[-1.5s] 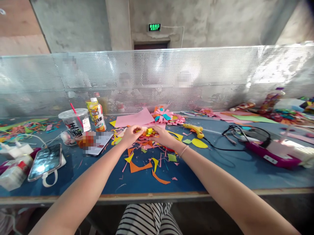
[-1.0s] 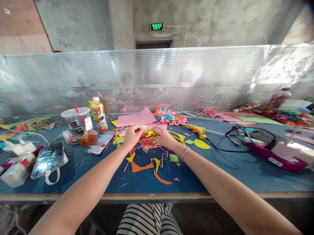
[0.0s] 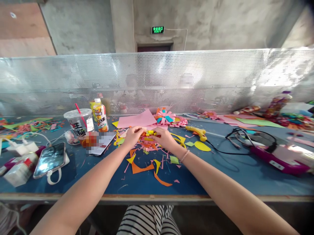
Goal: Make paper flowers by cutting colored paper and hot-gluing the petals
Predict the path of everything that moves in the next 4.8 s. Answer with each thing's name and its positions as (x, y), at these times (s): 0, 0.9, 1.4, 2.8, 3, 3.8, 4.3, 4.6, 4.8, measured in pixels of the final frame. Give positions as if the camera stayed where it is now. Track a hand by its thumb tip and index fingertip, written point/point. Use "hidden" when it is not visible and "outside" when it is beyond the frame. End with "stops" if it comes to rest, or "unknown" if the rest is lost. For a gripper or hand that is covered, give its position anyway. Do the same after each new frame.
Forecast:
pink and yellow paper flower: (150, 134) (155, 141) (156, 143) (152, 131) (151, 130) (151, 127) (151, 128) (152, 128) (154, 127)
left hand: (143, 130)/(145, 131) (146, 130)/(148, 128) (148, 131)/(149, 130) (147, 133)/(144, 127) (145, 132)/(142, 126) stops
right hand: (150, 136)/(152, 135) (156, 131)/(153, 131) (155, 133)/(156, 135) (157, 129)/(157, 125) (159, 127)/(156, 123) (158, 130)/(159, 122) (156, 132)/(156, 124) (157, 131)/(158, 123) (159, 130)/(160, 122)

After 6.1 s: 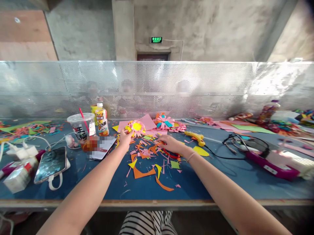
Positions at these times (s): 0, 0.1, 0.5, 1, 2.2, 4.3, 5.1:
pink and yellow paper flower: (136, 127) (137, 127) (150, 137) (147, 142) (146, 145) stops
red-handled scissors: (169, 152) (169, 152) (169, 152) (169, 152) (170, 151) hidden (165, 130)
orange paper rectangle: hidden hidden hidden (131, 136) (132, 134) (154, 138) (143, 128)
left hand: (135, 129)/(130, 128) (136, 130)/(130, 129) (147, 139)/(142, 135) (125, 126)/(131, 132) (134, 141)/(135, 140) (149, 141)/(150, 137) (145, 132)/(144, 133)
right hand: (159, 145)/(156, 143) (158, 146)/(154, 145) (161, 132)/(161, 135) (158, 148)/(155, 141) (170, 149)/(170, 142) unknown

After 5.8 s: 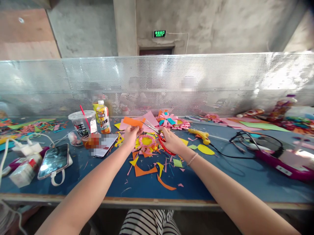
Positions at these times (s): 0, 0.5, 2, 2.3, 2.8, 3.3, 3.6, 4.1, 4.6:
orange paper rectangle: (133, 122) (139, 125) (145, 125) (140, 122) (141, 119) (136, 119) (140, 119) (150, 122) (150, 122)
left hand: (141, 126)/(138, 125) (147, 130)/(144, 130) (144, 133)/(142, 136) (139, 128)/(138, 128) (141, 128)/(139, 126) (140, 128)/(137, 125) (141, 129)/(137, 124) (146, 131)/(141, 127) (146, 131)/(139, 128)
right hand: (158, 138)/(159, 131) (157, 139)/(156, 134) (160, 136)/(161, 130) (160, 138)/(161, 133) (158, 141)/(158, 135) (158, 141)/(158, 135) (158, 139)/(159, 133) (155, 143)/(157, 138) (155, 142)/(156, 140)

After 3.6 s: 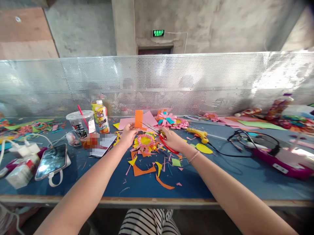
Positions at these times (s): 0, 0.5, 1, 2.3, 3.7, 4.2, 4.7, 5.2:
red-handled scissors: (159, 134) (157, 138) (157, 139) (157, 139) (170, 142) stops
orange paper rectangle: (139, 119) (148, 122) (148, 121) (151, 124) (159, 145) stops
yellow hot glue gun: (200, 134) (200, 134) (200, 134) (200, 134) hidden hidden (192, 122) (169, 120)
left hand: (140, 129)/(136, 124) (144, 131)/(140, 126) (144, 130)/(138, 128) (146, 133)/(140, 130) (141, 132)/(139, 130) (140, 132)/(141, 129) (144, 133)/(142, 129) (144, 133)/(141, 130)
right hand: (157, 138)/(158, 133) (154, 142)/(156, 137) (153, 142)/(155, 140) (153, 142)/(155, 140) (191, 129)/(189, 129) unknown

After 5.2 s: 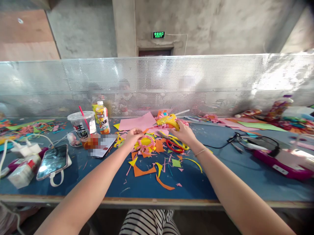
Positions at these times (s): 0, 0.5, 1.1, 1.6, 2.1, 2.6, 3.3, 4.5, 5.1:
small orange paper strip: (145, 131) (145, 133) (146, 134) (146, 131) (147, 132) (151, 130) (155, 132) stops
yellow hot glue gun: (169, 121) (164, 123) (164, 124) (172, 122) (189, 129) (184, 134) stops
left hand: (144, 134)/(142, 131) (144, 134)/(143, 134) (145, 134)/(143, 134) (145, 133)/(144, 132) (146, 133)/(143, 132) (150, 134)/(147, 133) (153, 138)/(153, 133) (152, 135)/(151, 137) (153, 136)/(153, 137)
right hand: (168, 128)/(174, 122) (165, 131)/(170, 123) (166, 131)/(170, 124) (171, 129)/(178, 123) (189, 135)/(188, 132) (153, 135)/(153, 132) (154, 133)/(157, 137) (153, 136)/(153, 137) (153, 135)/(152, 135)

